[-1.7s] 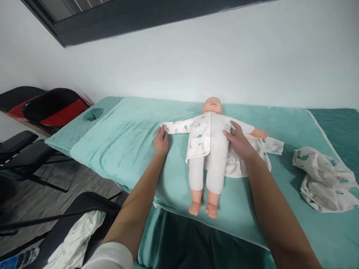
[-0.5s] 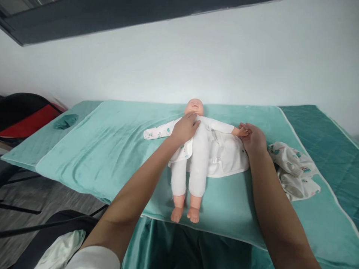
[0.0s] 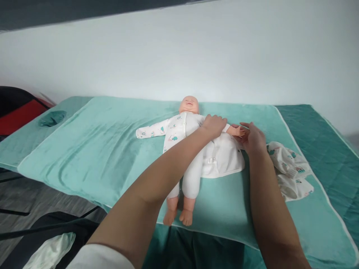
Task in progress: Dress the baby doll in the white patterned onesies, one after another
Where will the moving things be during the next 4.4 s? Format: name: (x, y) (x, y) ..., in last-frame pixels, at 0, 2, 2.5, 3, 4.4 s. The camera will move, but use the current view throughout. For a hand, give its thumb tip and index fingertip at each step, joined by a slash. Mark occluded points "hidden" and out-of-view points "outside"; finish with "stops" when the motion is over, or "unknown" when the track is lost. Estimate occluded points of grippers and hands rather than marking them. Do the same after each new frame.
baby doll: (187, 143) (183, 148) stops
white patterned baby shirt: (179, 133) (184, 131) (191, 134) (189, 137) (188, 138)
left hand: (218, 128)/(223, 124) (215, 119)/(214, 122) (188, 115)/(191, 116) (191, 117)/(189, 117) (170, 168)/(169, 157)
right hand: (248, 122)/(241, 124) (215, 146)/(213, 125) (198, 158)/(199, 141) (204, 157)/(202, 149) (206, 163)/(211, 156)

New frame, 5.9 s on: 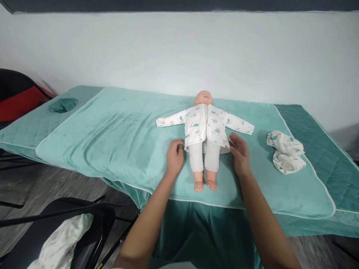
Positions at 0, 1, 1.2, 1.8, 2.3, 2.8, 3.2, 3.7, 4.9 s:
baby doll: (204, 134) (204, 125) stops
white patterned baby shirt: (205, 125) (205, 118) (205, 118) (206, 120) (206, 120) (206, 119) (207, 119) (207, 117) (205, 127)
left hand: (180, 147)/(184, 145) (190, 115)/(192, 114) (190, 115)/(193, 114) (158, 117)/(162, 112) (168, 124)/(165, 119) (189, 139)/(189, 129) (185, 138)/(188, 132) (177, 122)/(180, 125) (185, 150)/(186, 146)

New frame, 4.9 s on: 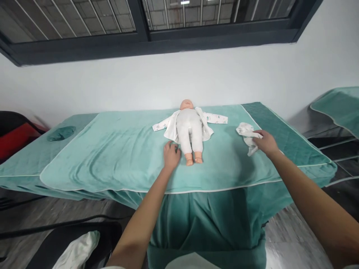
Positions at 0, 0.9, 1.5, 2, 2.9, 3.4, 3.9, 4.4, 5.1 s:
white patterned baby pants: (249, 137) (176, 152) (190, 128) (169, 139) (177, 147) (190, 150) (185, 149) (186, 151) (190, 153)
left hand: (177, 149)/(177, 146) (181, 133)/(183, 128) (189, 132)/(178, 110) (164, 110)/(159, 107) (171, 117)/(177, 121) (192, 145)/(188, 144) (184, 125)/(192, 127) (183, 124)/(189, 123) (191, 137)/(192, 138)
right hand: (253, 140)/(252, 134) (193, 141)/(183, 138) (185, 103)/(190, 99) (182, 104)/(184, 103) (176, 139)/(179, 139) (187, 122)/(189, 122) (185, 120)/(184, 124) (182, 144)/(181, 143) (191, 145)/(190, 145)

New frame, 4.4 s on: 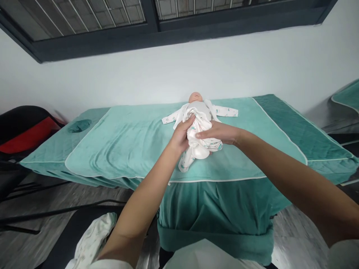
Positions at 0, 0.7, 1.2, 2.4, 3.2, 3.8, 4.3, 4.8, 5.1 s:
white patterned baby pants: (199, 139) (200, 143) (208, 157) (204, 146) (202, 135) stops
left hand: (195, 113)/(201, 113) (202, 127)/(202, 128) (210, 151)/(207, 152) (207, 142)/(208, 138) (200, 124)/(197, 126) (203, 124)/(200, 126) (197, 114)/(197, 120) (199, 117)/(197, 120) (198, 119)/(198, 123)
right hand: (196, 131)/(194, 132) (203, 134)/(201, 135) (208, 153)/(208, 154) unknown

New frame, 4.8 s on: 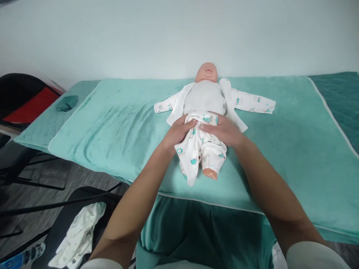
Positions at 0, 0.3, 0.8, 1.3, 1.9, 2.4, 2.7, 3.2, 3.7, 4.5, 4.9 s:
white patterned baby pants: (201, 145) (201, 146) (203, 144) (205, 143) (203, 160) (202, 169) (198, 173) (197, 169) (194, 160) (199, 148) (203, 148)
left hand: (201, 120)/(200, 120) (201, 122)/(202, 124) (197, 120)/(201, 119) (204, 127)/(205, 128) (193, 153)/(196, 157) (194, 179)/(194, 177) (184, 181)/(185, 177) (183, 171)/(184, 169) (179, 148)/(180, 145) (186, 129)/(185, 125) (184, 129)/(185, 129)
right hand: (199, 128)/(196, 121) (198, 136)/(196, 131) (199, 143)/(193, 133) (202, 123)/(198, 123) (194, 146)/(196, 143) (202, 151)/(200, 151) (201, 156)/(206, 157) (197, 159)/(203, 157) (195, 158)/(198, 153) (199, 139)/(200, 136) (219, 122)/(222, 133)

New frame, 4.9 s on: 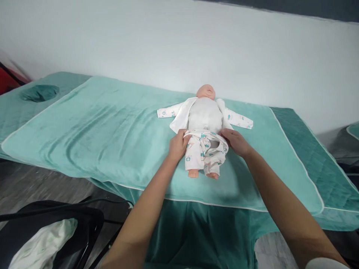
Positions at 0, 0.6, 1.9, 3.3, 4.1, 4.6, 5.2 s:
white patterned baby pants: (205, 152) (202, 155) (201, 153) (203, 147) (205, 144) stops
left hand: (189, 135)/(188, 135) (191, 138)/(189, 136) (184, 132)/(182, 134) (186, 124)/(189, 123) (189, 120)/(188, 117) unknown
right hand: (220, 131)/(220, 140) (216, 152)/(217, 150) (216, 148)/(218, 150) (216, 137)/(218, 136) (222, 121)/(225, 125) (215, 131)/(215, 131) (215, 127)/(219, 123)

